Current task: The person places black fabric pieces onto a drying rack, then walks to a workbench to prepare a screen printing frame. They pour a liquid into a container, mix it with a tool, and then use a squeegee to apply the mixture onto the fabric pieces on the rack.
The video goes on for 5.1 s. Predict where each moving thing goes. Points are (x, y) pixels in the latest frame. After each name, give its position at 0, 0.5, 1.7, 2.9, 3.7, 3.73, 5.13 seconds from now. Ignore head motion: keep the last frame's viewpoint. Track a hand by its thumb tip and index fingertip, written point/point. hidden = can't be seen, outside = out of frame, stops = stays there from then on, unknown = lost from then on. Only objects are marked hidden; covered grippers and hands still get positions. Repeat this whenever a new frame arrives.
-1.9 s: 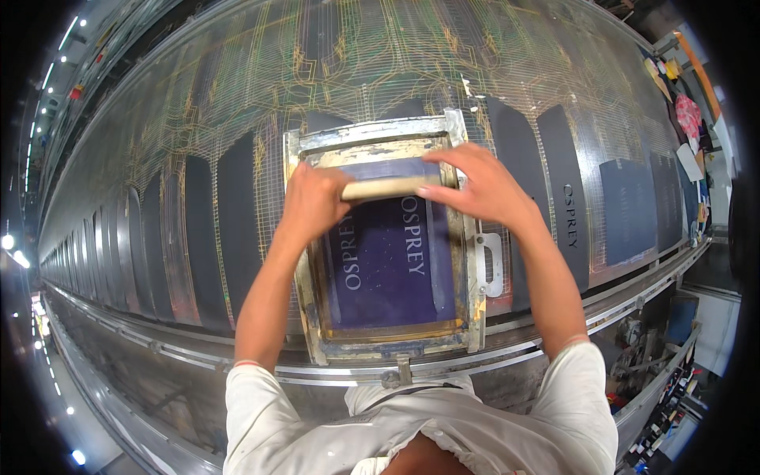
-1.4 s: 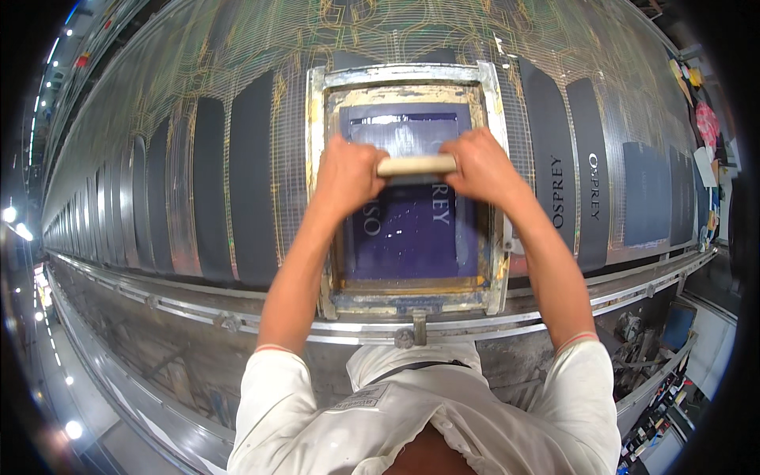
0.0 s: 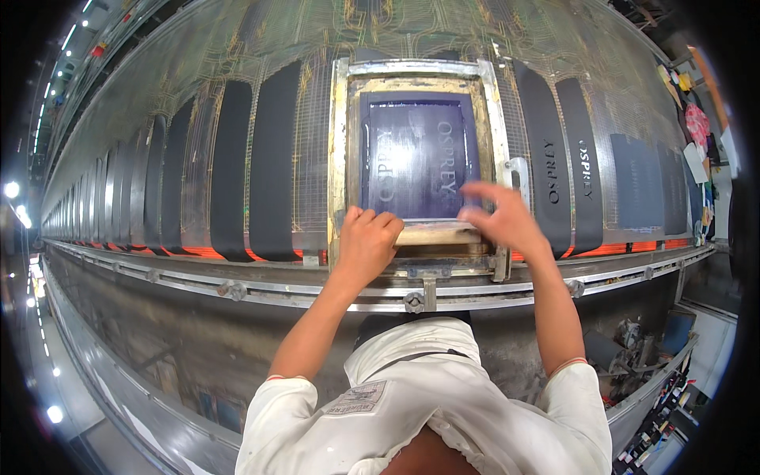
metal screen printing frame with purple mesh: (418, 169) (407, 164) (261, 178) (258, 175) (258, 175) (258, 175) (172, 187)
wooden-handled squeegee: (427, 234) (409, 235) (251, 158) (257, 128) (252, 232) (252, 231) (164, 224)
left hand: (389, 241)/(398, 229) (366, 246)/(374, 230) (230, 170)/(232, 158) (239, 142)/(236, 133) (232, 241)/(233, 227) (232, 241)/(232, 227) (155, 232)/(153, 220)
right hand: (472, 202)/(481, 187) (512, 146)/(516, 150) (322, 155)/(335, 151) (279, 136)/(282, 123) (273, 208)/(285, 187) (278, 192)/(296, 170) (209, 176)/(218, 176)

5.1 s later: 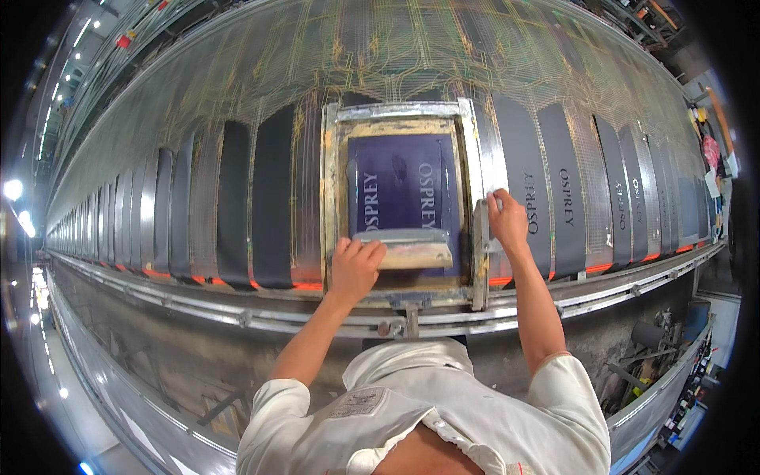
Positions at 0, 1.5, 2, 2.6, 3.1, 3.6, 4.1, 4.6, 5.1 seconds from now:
metal screen printing frame with purple mesh: (403, 202) (400, 200) (400, 200) (369, 200) (257, 215) (266, 211) (255, 210) stops
wooden-handled squeegee: (405, 254) (403, 137) (410, 267) (379, 263) (261, 284) (256, 205) (261, 159) (259, 248) (262, 153)
left hand: (373, 265)/(381, 249) (381, 152)/(376, 141) (380, 278)/(387, 263) (345, 275)/(352, 260) (240, 291)/(242, 278) (236, 213)/(238, 202) (246, 175)/(243, 167) (242, 253)/(242, 243) (249, 168)/(243, 159)
right hand: (491, 196)/(495, 197) (425, 147)/(431, 137) (437, 276)/(440, 253) (474, 182)/(476, 193) (335, 193)/(344, 194) (332, 198)/(347, 198) (274, 169)/(281, 156) (275, 252)/(275, 241) (275, 162)/(283, 150)

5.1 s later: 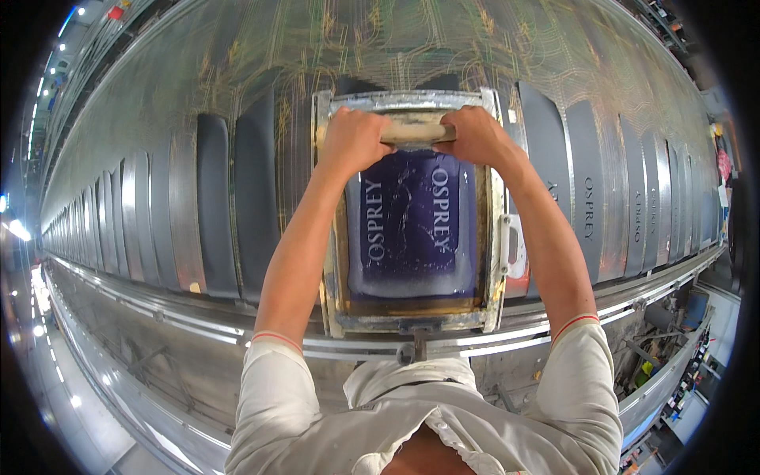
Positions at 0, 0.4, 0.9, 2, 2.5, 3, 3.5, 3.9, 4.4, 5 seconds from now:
metal screen printing frame with purple mesh: (411, 214) (411, 214) (415, 210) (247, 217) (244, 218) (244, 218) (244, 218) (244, 218) (248, 220) (161, 226)
wooden-handled squeegee: (417, 132) (420, 284) (418, 288) (244, 213) (243, 159) (248, 256) (245, 146) (249, 281) (244, 283) (164, 283)
left hand: (392, 150)/(381, 137) (385, 292)/(394, 276) (378, 297)/(387, 284) (222, 224)/(223, 214) (228, 177)/(222, 169) (231, 262)/(228, 253) (229, 164)/(223, 155) (233, 282)/(232, 272) (225, 289)/(225, 278) (155, 287)/(152, 279)
right hand: (440, 149)/(448, 133) (442, 290)/(447, 270) (524, 196)/(525, 202) (310, 199)/(322, 191) (258, 168)/(267, 155) (273, 261)/(267, 248) (261, 157)/(269, 142) (268, 286)/(263, 267) (335, 199)/(347, 201) (197, 212)/(205, 216)

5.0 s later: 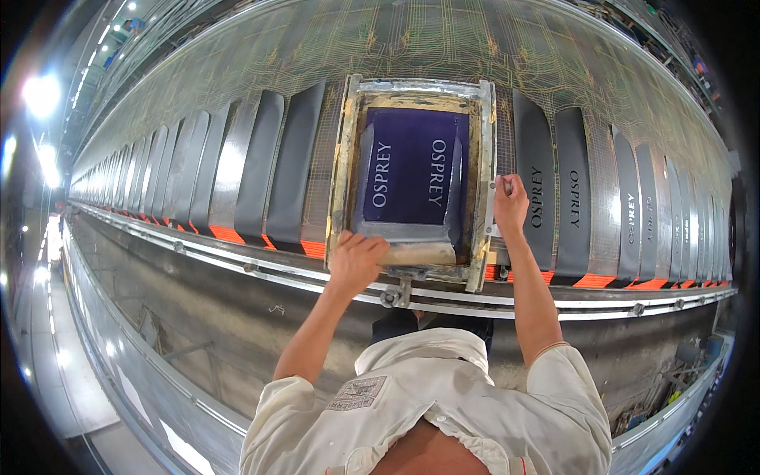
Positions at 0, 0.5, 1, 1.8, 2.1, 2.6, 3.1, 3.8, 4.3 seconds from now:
metal screen printing frame with purple mesh: (413, 180) (411, 179) (411, 181) (411, 181) (411, 181) (409, 181) (364, 172) (282, 175) (275, 169)
wooden-handled squeegee: (410, 254) (416, 177) (422, 128) (423, 114) (422, 141) (411, 240) (359, 233) (270, 233) (284, 129)
left hand: (376, 261)/(386, 248) (381, 184)/(392, 172) (403, 136)/(396, 128) (403, 123)/(395, 116) (400, 149)/(395, 141) (379, 247)/(384, 235) (330, 235)/(334, 230) (252, 234)/(255, 226) (271, 139)/(266, 132)
right hand: (500, 178)/(503, 184) (484, 167)/(491, 165) (438, 137)/(445, 128) (439, 126)/(448, 119) (438, 150)/(446, 142) (494, 180)/(508, 175) (459, 171)/(464, 178) (353, 165)/(360, 170) (292, 136)/(306, 121)

